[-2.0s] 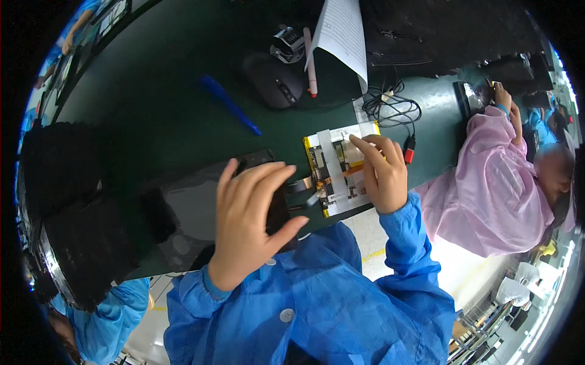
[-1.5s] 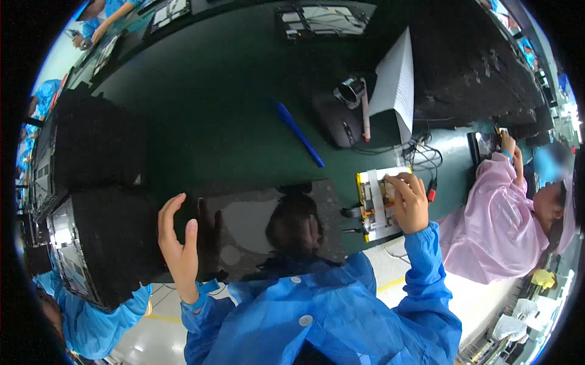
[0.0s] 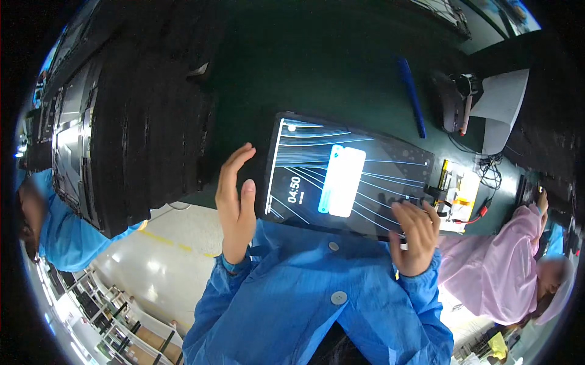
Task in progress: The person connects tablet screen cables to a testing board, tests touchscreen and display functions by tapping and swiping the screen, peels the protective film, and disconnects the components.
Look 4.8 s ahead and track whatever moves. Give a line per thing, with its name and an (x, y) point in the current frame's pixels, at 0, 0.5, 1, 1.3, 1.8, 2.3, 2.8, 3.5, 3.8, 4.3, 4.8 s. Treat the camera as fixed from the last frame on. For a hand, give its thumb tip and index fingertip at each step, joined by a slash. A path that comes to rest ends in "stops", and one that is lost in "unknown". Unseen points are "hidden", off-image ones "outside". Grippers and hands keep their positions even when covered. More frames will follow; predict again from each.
clear protective film: (349, 177) (349, 177) (349, 177) (349, 177) (349, 177) (348, 179) (343, 186) (328, 219) (331, 210) (321, 216) (316, 219)
left hand: (251, 178)/(251, 152) (264, 182)/(260, 151) (261, 185)/(259, 153) (284, 207)/(269, 156) (282, 171)/(265, 124) (286, 115)/(283, 113) (298, 253)/(299, 252) (236, 141)/(272, 112) (224, 133)/(264, 102) (246, 134)/(260, 108) (241, 141)/(251, 123)
right hand: (392, 230)/(394, 205) (379, 244)/(389, 224) (327, 258)/(316, 240) (353, 254)/(352, 239) (375, 243)/(383, 226) (391, 229)/(402, 208) (417, 202)/(426, 169) (389, 234)/(392, 236) (386, 233)/(391, 232) (330, 289)/(325, 276) (322, 298)/(316, 283)

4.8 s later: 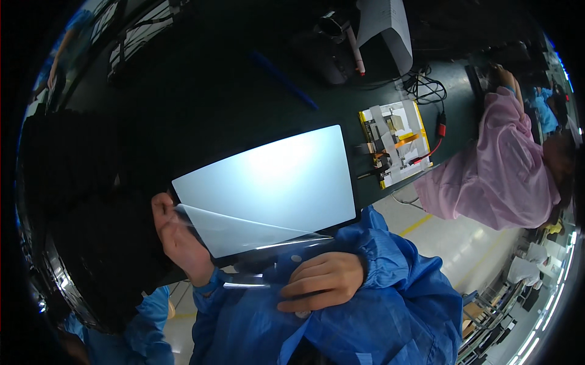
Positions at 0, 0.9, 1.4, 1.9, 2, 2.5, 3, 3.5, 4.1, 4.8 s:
clear protective film: (256, 251) (269, 210) (334, 211) (337, 217) (337, 216) (354, 201) (349, 201) (290, 219) (268, 190) (271, 192)
left hand: (169, 222)/(171, 201) (186, 232)/(206, 228) (162, 233)/(167, 178) (157, 231)/(159, 171) (159, 227)/(161, 167) (162, 235)/(164, 176) (190, 211)/(168, 176) (298, 293)/(251, 219) (192, 215)/(168, 200) (286, 250)/(272, 223)
right hand: (302, 314)/(283, 306) (243, 246)/(208, 229) (350, 239)/(342, 241) (354, 227)/(353, 232) (370, 219)/(373, 224) (388, 202)/(384, 208) (393, 200)/(390, 209) (306, 228)/(304, 227) (331, 167)/(320, 157) (405, 198)/(393, 149)

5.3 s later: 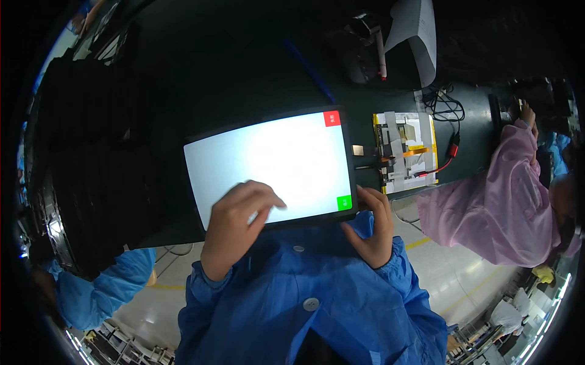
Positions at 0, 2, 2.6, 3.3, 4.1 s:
black tablet screen: (271, 169) (273, 179) (271, 176) (272, 178) (262, 182)
red USB adapter cable: (450, 161) (438, 169) (408, 190) (407, 182) (360, 185)
left hand: (274, 209)/(288, 203) (313, 143)/(323, 109) (297, 125)/(309, 114) (247, 219)/(219, 176) (189, 186)/(178, 156)
right hand: (346, 223)/(357, 190) (420, 199)/(421, 187) (378, 204)/(365, 167) (386, 198)/(380, 182) (365, 192)/(375, 188)

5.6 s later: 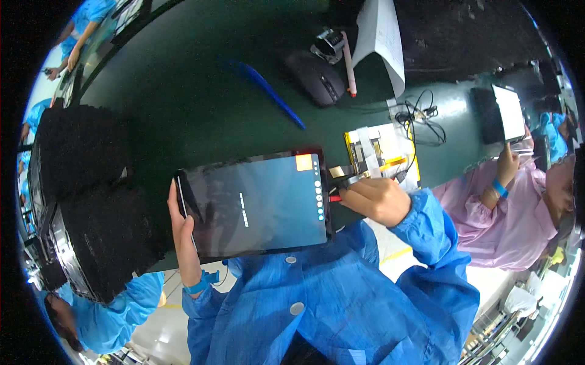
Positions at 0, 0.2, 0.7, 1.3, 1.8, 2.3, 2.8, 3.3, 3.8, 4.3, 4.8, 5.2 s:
red USB adapter cable: (336, 198) (338, 200) (353, 198) (353, 198) (340, 199) (335, 201) (339, 202) (336, 202) (332, 201) (339, 200) (360, 197) (360, 197)
black computer mouse: (316, 78) (316, 78) (300, 85) (305, 83) (305, 83) (305, 83) (305, 83) (305, 83) (305, 83) (305, 83) (304, 77) (301, 82)
left hand: (187, 216)/(176, 180) (170, 218)/(168, 185) (161, 215)/(174, 187) (183, 216)/(172, 190) (326, 185)/(320, 139) unknown
right hand: (352, 208)/(351, 200) (353, 209)/(353, 198) (316, 102)/(289, 68) (353, 130)/(349, 113) (351, 203)/(353, 197) (345, 206)/(353, 197) (350, 209)/(355, 200) (346, 210)/(353, 203) (344, 206)/(343, 198) (354, 205)/(356, 195) (311, 99)/(294, 61) (310, 103)/(294, 66)

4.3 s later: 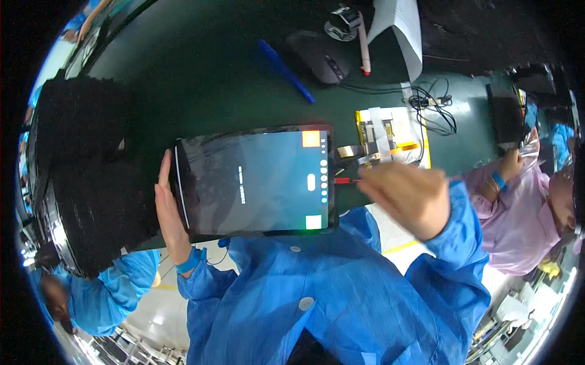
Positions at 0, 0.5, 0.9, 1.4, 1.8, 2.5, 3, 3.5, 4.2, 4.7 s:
red USB adapter cable: (347, 181) (370, 179) (370, 179) (370, 179) (353, 179) (343, 181) (351, 179) (397, 168) (453, 153) (453, 153)
left hand: (157, 184)/(168, 153) (149, 210)/(158, 172) (156, 203)/(163, 170) (169, 209)/(166, 175) (314, 238)/(317, 217) (331, 161)/(336, 117) (330, 160)/(335, 118) (312, 221)/(313, 152) (225, 229)/(230, 207) (234, 244)/(246, 226)
right hand: (365, 186)/(369, 173) (325, 75)/(311, 33) (324, 79)/(310, 39) (332, 81)/(324, 39) (367, 187)/(365, 170) (361, 185)/(364, 178) (364, 186)/(366, 179) (411, 182)/(420, 180) (373, 201)/(360, 197) (436, 216)/(433, 204)

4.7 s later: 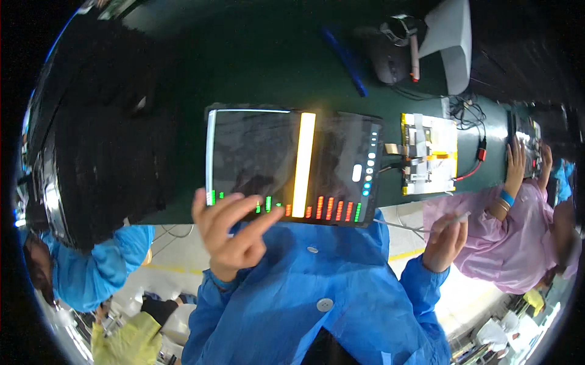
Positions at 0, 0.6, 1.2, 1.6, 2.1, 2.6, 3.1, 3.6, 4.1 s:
black tablet screen: (294, 165) (287, 169) (282, 171) (292, 165) (289, 166) (288, 168) (282, 168) stops
white USB charging cable: (460, 218) (379, 182) (375, 183) (377, 180) (376, 182) (380, 202) (380, 182) (379, 183) (371, 186)
left hand: (256, 230)/(275, 211) (201, 153)/(195, 121) (204, 159)/(192, 123) (363, 172)/(365, 105) (364, 165)/(372, 113) (364, 165)/(367, 112) (213, 141)/(197, 110) (198, 147)/(192, 118) (192, 148)/(193, 117)
right hand: (455, 224)/(453, 212) (386, 190)/(393, 182) (392, 196)/(391, 186) (388, 190)/(391, 181) (391, 193)/(391, 185) (396, 201)/(400, 196) (390, 193)/(398, 187) (389, 193)/(397, 188) (386, 195)/(384, 185)

